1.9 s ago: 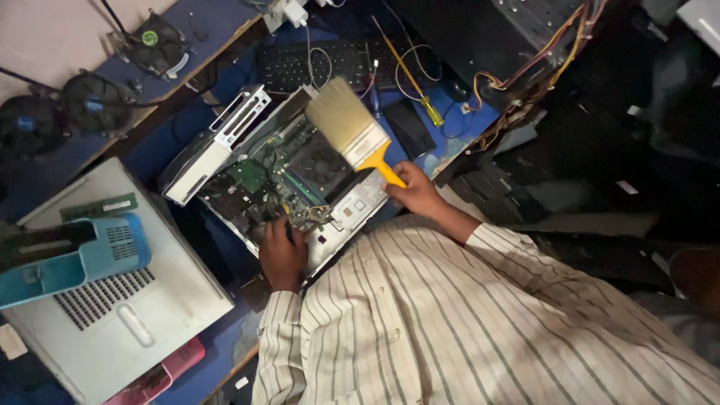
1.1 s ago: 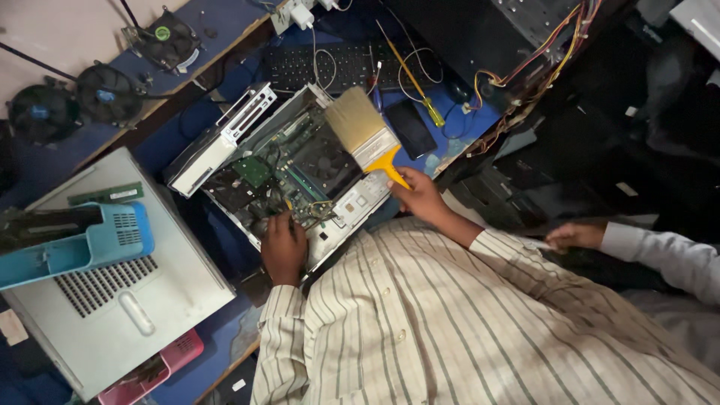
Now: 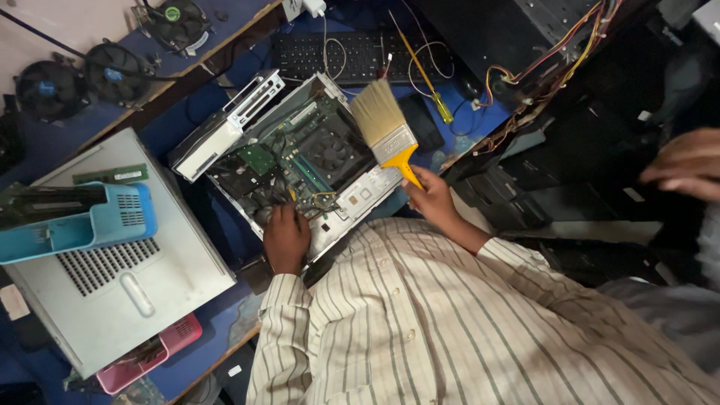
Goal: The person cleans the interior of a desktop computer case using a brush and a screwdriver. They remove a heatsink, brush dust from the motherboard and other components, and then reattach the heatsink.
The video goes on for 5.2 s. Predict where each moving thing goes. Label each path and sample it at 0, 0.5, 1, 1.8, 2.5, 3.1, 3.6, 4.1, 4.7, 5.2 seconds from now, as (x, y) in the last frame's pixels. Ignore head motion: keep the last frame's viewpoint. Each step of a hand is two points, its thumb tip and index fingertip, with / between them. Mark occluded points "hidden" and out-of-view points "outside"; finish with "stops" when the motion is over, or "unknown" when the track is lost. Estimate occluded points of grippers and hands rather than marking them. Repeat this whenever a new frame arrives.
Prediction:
wide paintbrush with yellow handle: (391, 141) (409, 119) (395, 140) (373, 148) (343, 138) (342, 163) (342, 139) (302, 138) (276, 158) (307, 156)
left hand: (300, 214)/(293, 203) (302, 216)/(295, 205) (300, 217)/(293, 207) (297, 215)/(293, 207) (296, 216)/(290, 209) (295, 214)/(289, 206) (298, 214)/(290, 212) (300, 213)/(292, 211) (300, 215)/(292, 212) (265, 239)/(259, 237)
right hand: (403, 184)/(403, 170) (423, 166)/(413, 159) (404, 186)/(404, 165) (396, 190)/(397, 172) (384, 173)/(377, 154) (383, 173)/(370, 158) (384, 151)/(373, 139) (344, 130)/(339, 124) (322, 160)/(310, 147) (361, 164)/(346, 150)

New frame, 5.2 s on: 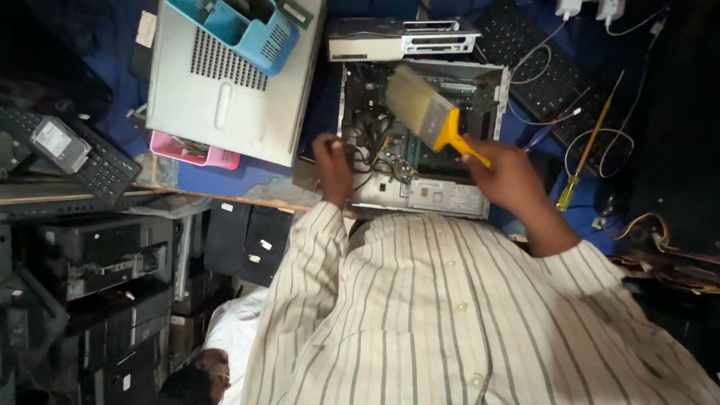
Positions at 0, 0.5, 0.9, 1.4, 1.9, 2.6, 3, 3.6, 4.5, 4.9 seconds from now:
wide paintbrush with yellow handle: (433, 117) (371, 173) (362, 147) (361, 140) (412, 128) (431, 166) (519, 161) (470, 148) (460, 129) (459, 127)
left hand: (336, 144)/(333, 139) (345, 181)/(341, 161) (343, 184)/(343, 164) (340, 184)/(342, 166) (327, 179)/(333, 161) (353, 123)/(387, 111) (362, 109)/(398, 97) (366, 125)/(398, 126) (336, 175)/(315, 168) (314, 187)/(305, 195)
right hand: (466, 164)/(466, 142) (407, 195)/(405, 192) (401, 183)/(397, 174) (407, 159)/(402, 153) (453, 159)/(449, 139) (482, 197)/(481, 175) (500, 203)/(488, 206) (474, 196)/(471, 204) (449, 183)/(456, 180) (448, 187)/(456, 180)

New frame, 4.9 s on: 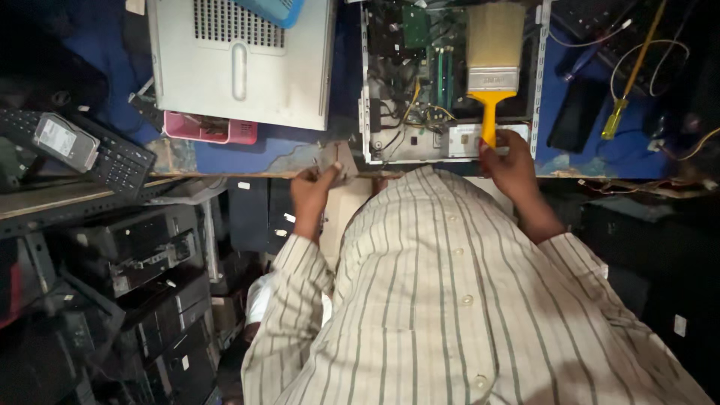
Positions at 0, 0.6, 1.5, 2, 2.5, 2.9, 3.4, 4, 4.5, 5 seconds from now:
wide paintbrush with yellow handle: (493, 78) (484, 96) stops
metal heatsink with copper pipe: (336, 160) (551, 65) (700, 31) outside (673, 132) outside hidden (697, 176) (714, 193) hidden
long yellow screwdriver: (637, 62) (637, 62) (619, 18) (610, 127) (597, 128) (596, 129) (595, 131) (611, 126) stops
left hand: (337, 167)/(328, 175) (389, 137)/(402, 122) (414, 118)/(428, 93) (451, 126)/(448, 58) (457, 123)/(451, 57) (469, 119)/(461, 65) (483, 121)/(455, 57) (484, 127)/(454, 66) (493, 134)/(450, 74) (528, 163)/(464, 93)
right hand: (483, 148)/(490, 138) (580, 90)/(601, 84) (614, 120)/(614, 97) (707, 205)/(696, 170) (697, 199)/(684, 171) (686, 199)/(684, 165) (691, 189)/(667, 188) (677, 180)/(679, 161) (657, 170)/(686, 149) (616, 153)/(635, 128)

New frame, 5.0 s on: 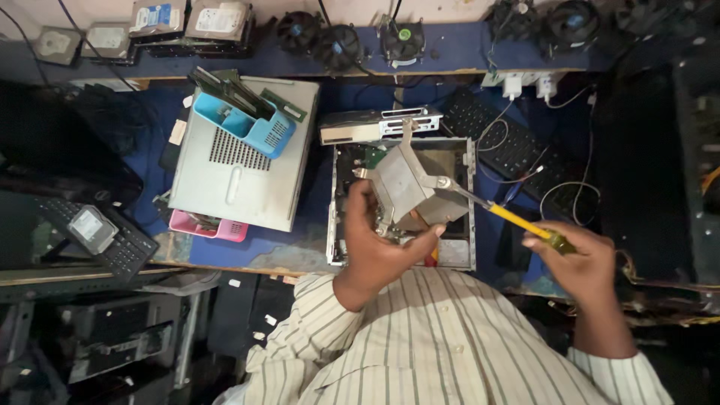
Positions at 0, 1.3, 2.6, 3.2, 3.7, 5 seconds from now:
metal heatsink with copper pipe: (416, 189) (414, 187) (394, 227) (400, 222) stops
long yellow screwdriver: (513, 217) (510, 212) (552, 192) (537, 194) stops
left hand: (439, 230)/(392, 182) (435, 223)/(392, 183) (394, 237)/(395, 232) (388, 232)/(398, 223) (404, 241)/(398, 218) (401, 251)/(390, 218)
right hand: (528, 242)/(537, 224) (529, 234)/(549, 225) (545, 228)/(558, 227) (491, 220)/(498, 210) (423, 241)/(418, 219) (416, 249)/(447, 231)

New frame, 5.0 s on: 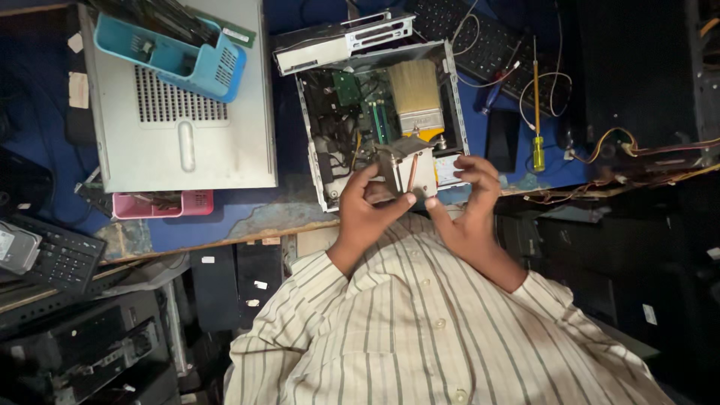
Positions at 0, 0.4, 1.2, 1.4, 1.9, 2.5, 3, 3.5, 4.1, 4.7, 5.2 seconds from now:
metal heatsink with copper pipe: (411, 169) (415, 160) (435, 161) (443, 166) (443, 157) (421, 165) (420, 172) (427, 183) (467, 82) outside hidden
left hand: (409, 198)/(390, 164) (419, 194)/(389, 156) (433, 200)/(409, 154) (430, 200)/(399, 150) (422, 193)/(389, 133) (398, 177)/(395, 152) (397, 179)/(397, 161) (408, 192)/(405, 164) (366, 187)/(358, 171) (373, 192)/(360, 180) (369, 189)/(357, 178)
right hand: (429, 196)/(464, 171) (413, 216)/(444, 176) (440, 189)/(453, 156) (464, 179)/(454, 155) (478, 149)/(437, 154) (458, 161)/(423, 176) (442, 186)/(435, 167) (444, 193)/(436, 177) (467, 109)/(481, 89) outside outside

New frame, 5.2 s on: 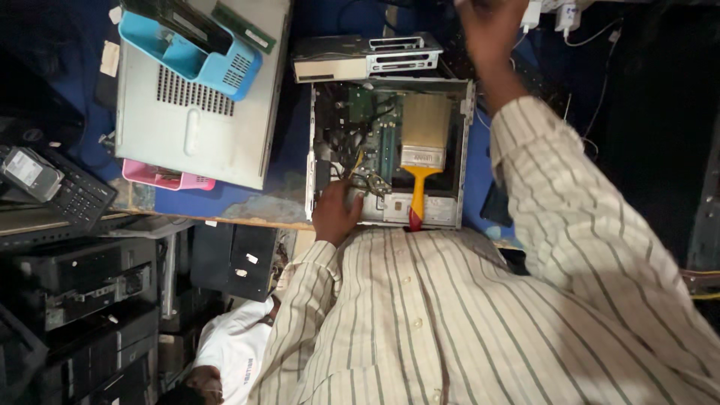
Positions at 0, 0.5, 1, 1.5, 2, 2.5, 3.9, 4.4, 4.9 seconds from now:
wide paintbrush with yellow handle: (422, 155) (426, 146) (488, 111) (490, 134) stops
left hand: (360, 197)/(351, 183) (360, 190)/(352, 178) (355, 186)/(350, 178) (354, 186)/(351, 179) (354, 186)/(349, 179) (351, 178)/(347, 174) (358, 186)/(354, 177) stops
right hand: (459, 1)/outside (408, 188)/(429, 194) (471, 155)/(475, 158) (476, 165)/(484, 174) (471, 165)/(481, 164) (434, 179)/(458, 158) (440, 172)/(468, 146) (441, 170)/(469, 145) (455, 165)/(472, 147)

